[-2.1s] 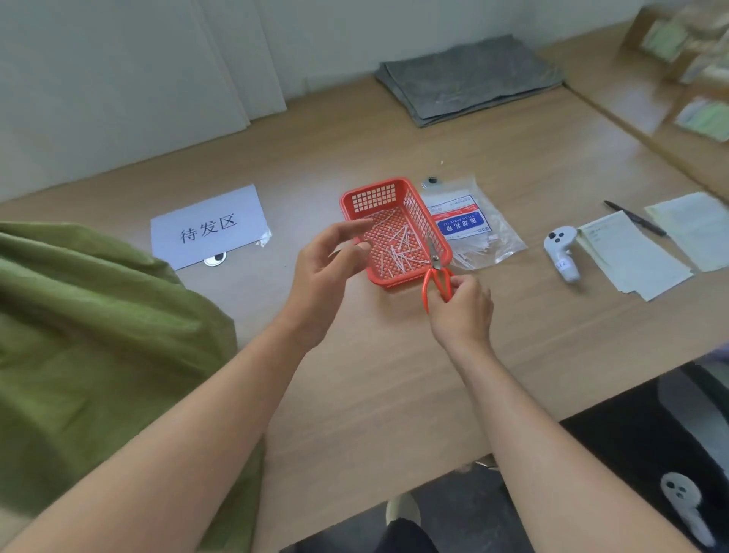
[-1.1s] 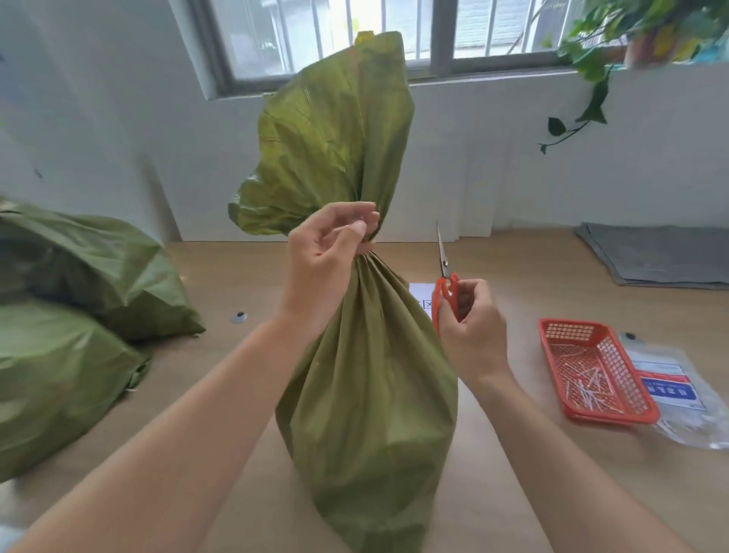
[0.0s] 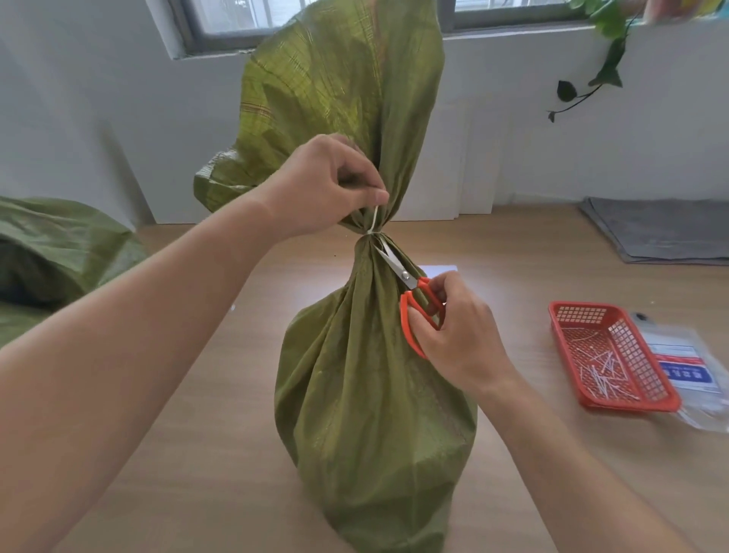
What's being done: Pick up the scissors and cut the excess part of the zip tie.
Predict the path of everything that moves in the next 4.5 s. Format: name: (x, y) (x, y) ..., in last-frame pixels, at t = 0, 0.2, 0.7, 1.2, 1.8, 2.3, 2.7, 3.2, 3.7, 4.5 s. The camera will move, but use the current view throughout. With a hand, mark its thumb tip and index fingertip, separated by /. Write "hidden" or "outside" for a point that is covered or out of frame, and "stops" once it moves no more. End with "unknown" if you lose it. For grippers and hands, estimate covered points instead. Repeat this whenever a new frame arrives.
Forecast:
orange-handled scissors: (413, 287) (415, 279) (405, 278) (408, 272) (411, 270) (418, 277) (459, 270) (547, 325) (657, 414) (705, 497)
green woven bag tied with zip tie: (370, 348) (368, 347) (365, 352) (368, 350) (369, 346) (369, 351) (369, 363) stops
white zip tie tail: (375, 218) (368, 218) (367, 221) (371, 218) (376, 217) (373, 215) (396, 203) (519, 265) (628, 336) (640, 379)
left hand: (386, 200)/(386, 198) (382, 194)/(380, 196) (382, 198)/(377, 199) (388, 196)/(382, 193) (392, 197)/(388, 195) (391, 185)/(385, 186) (409, 168)/(399, 172) (529, 246)/(520, 252) (628, 322)/(618, 326) (635, 362)/(636, 361)
right hand: (408, 306)/(425, 299) (409, 298)/(422, 288) (402, 299)/(414, 290) (409, 290)/(421, 288) (416, 290)/(426, 290) (420, 296)/(428, 296) (452, 275)/(460, 284) (545, 345)/(553, 337) (653, 438)/(661, 434) (699, 513)/(713, 505)

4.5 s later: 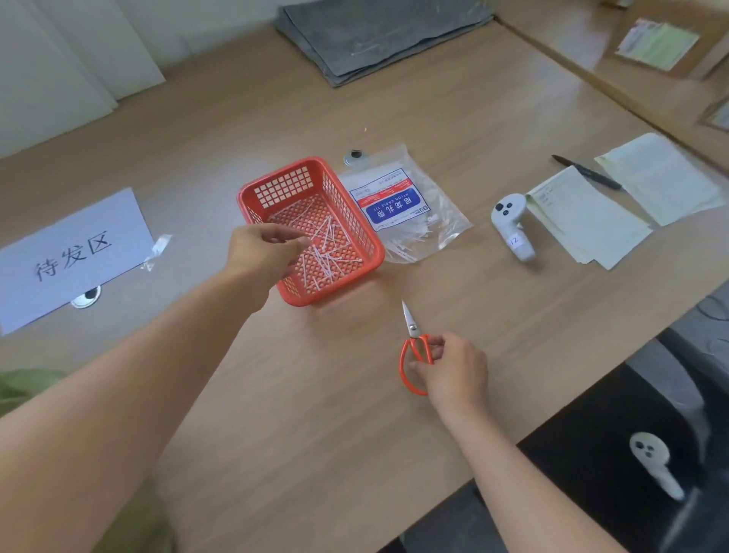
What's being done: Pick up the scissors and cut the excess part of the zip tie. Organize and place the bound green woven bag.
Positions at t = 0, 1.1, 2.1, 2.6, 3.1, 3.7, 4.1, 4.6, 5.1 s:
green woven bag tied with zip tie: (80, 479) (80, 479) (80, 479) outside outside outside outside (53, 16) (71, 27)
left hand: (306, 240)/(303, 238) outside unknown
right hand: (412, 364)/(421, 349) (166, 130)/(173, 157) unknown

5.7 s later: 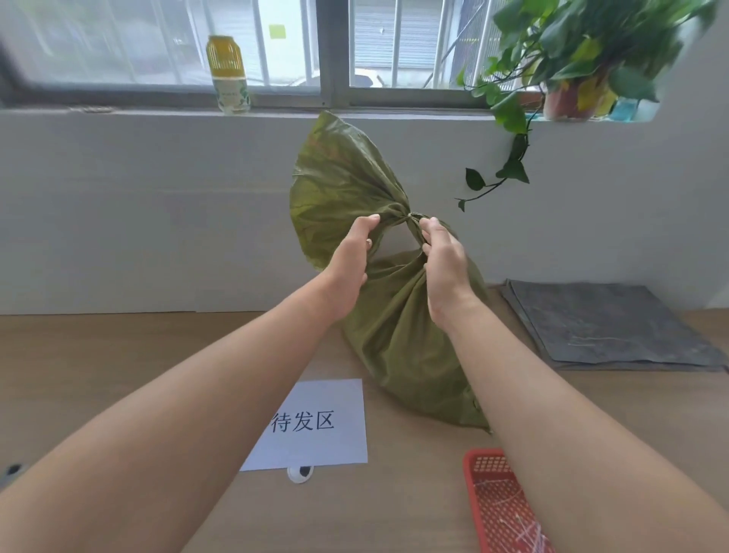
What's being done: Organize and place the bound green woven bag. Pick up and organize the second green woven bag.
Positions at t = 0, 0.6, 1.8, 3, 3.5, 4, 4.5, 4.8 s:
left hand: (382, 218)/(379, 220) (57, 323)/(124, 293) unknown
right hand: (432, 222)/(420, 220) (204, 317)/(213, 299) unknown

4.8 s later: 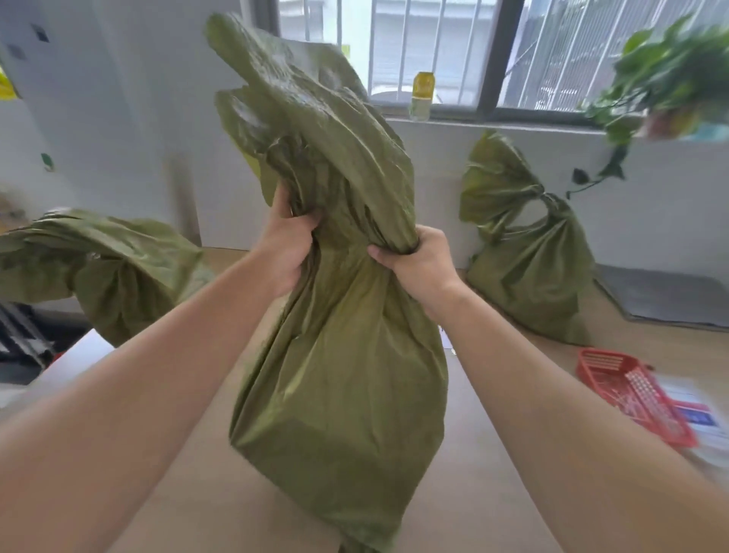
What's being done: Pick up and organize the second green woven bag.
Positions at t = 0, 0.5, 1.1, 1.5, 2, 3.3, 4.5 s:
untied green woven bag: (347, 325) (466, 292) (414, 300) (421, 314) (472, 304) (477, 251) (501, 239)
left hand: (319, 216)/(311, 182) (421, 180)/(419, 143) (379, 220)/(391, 205) (397, 254)/(378, 256) (359, 214)/(372, 210) (315, 217)/(313, 195) (355, 165)/(364, 164)
right hand: (369, 248)/(375, 241) (478, 221)/(481, 223) (440, 240)/(429, 235) (478, 205)/(492, 196) (555, 189)/(566, 166) (590, 175)/(614, 157) (615, 141)/(612, 131)

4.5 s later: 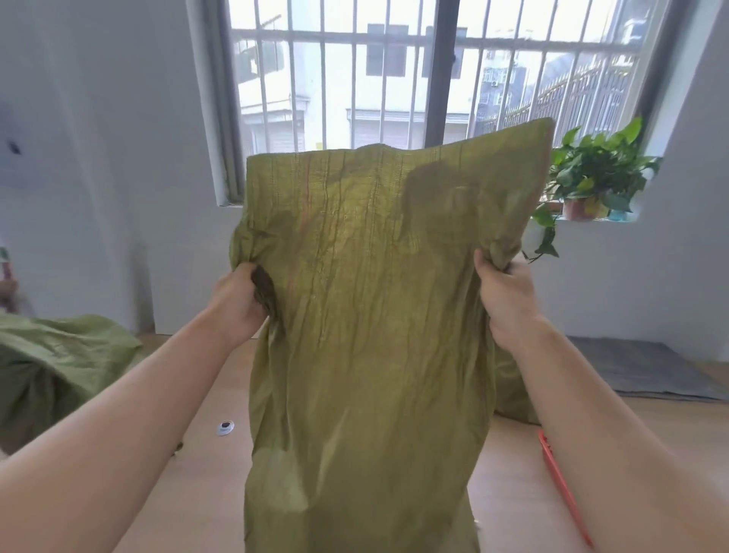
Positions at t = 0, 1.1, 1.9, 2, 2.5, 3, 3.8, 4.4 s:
untied green woven bag: (376, 342) (377, 332) (379, 337) (377, 335) (379, 344) (382, 350) (386, 346) (385, 354)
left hand: (256, 268)/(270, 265) (290, 229)/(292, 251) (321, 240)/(329, 253) (342, 244)/(337, 254) (352, 250)/(353, 250) (359, 250)/(368, 261) (358, 240)/(374, 254) (378, 248)/(386, 253)
right hand: (478, 245)/(477, 236) (448, 247)/(466, 238) (409, 261)/(429, 246) (411, 259)/(427, 251) (422, 239)/(422, 240) (381, 265)/(394, 251) (400, 251)/(394, 244) (367, 245)/(379, 242)

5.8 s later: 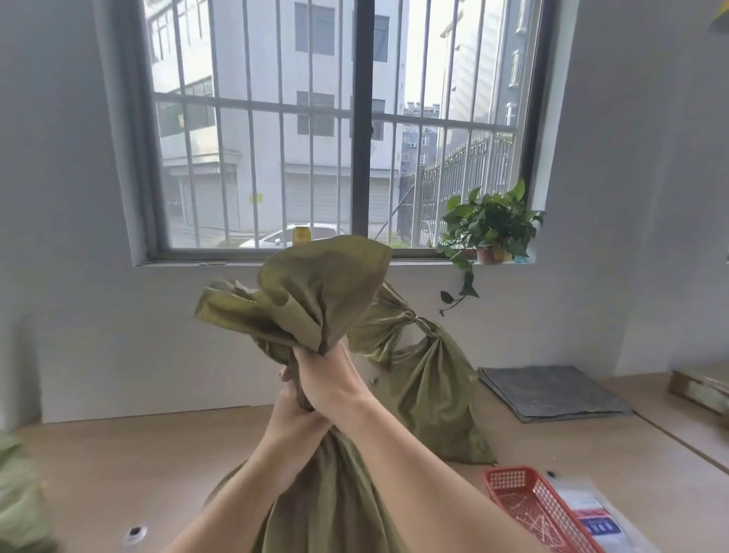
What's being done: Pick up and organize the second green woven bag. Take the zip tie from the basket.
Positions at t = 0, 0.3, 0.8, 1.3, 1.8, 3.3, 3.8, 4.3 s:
untied green woven bag: (319, 445) (325, 475) (324, 497) (334, 507) (347, 520) (521, 537) (513, 526) (504, 518)
left hand: (342, 404)/(346, 395) (351, 437)/(350, 443) (331, 430)/(341, 423) (343, 451)/(334, 462) (374, 425)/(379, 444) (612, 518)/(606, 533) (609, 534)/(593, 540) (595, 527)/(586, 534)
right hand: (296, 338)/(281, 355) (301, 344)/(305, 350) (264, 380)/(279, 374) (327, 363)/(331, 373) (365, 344)/(356, 356) outside outside outside

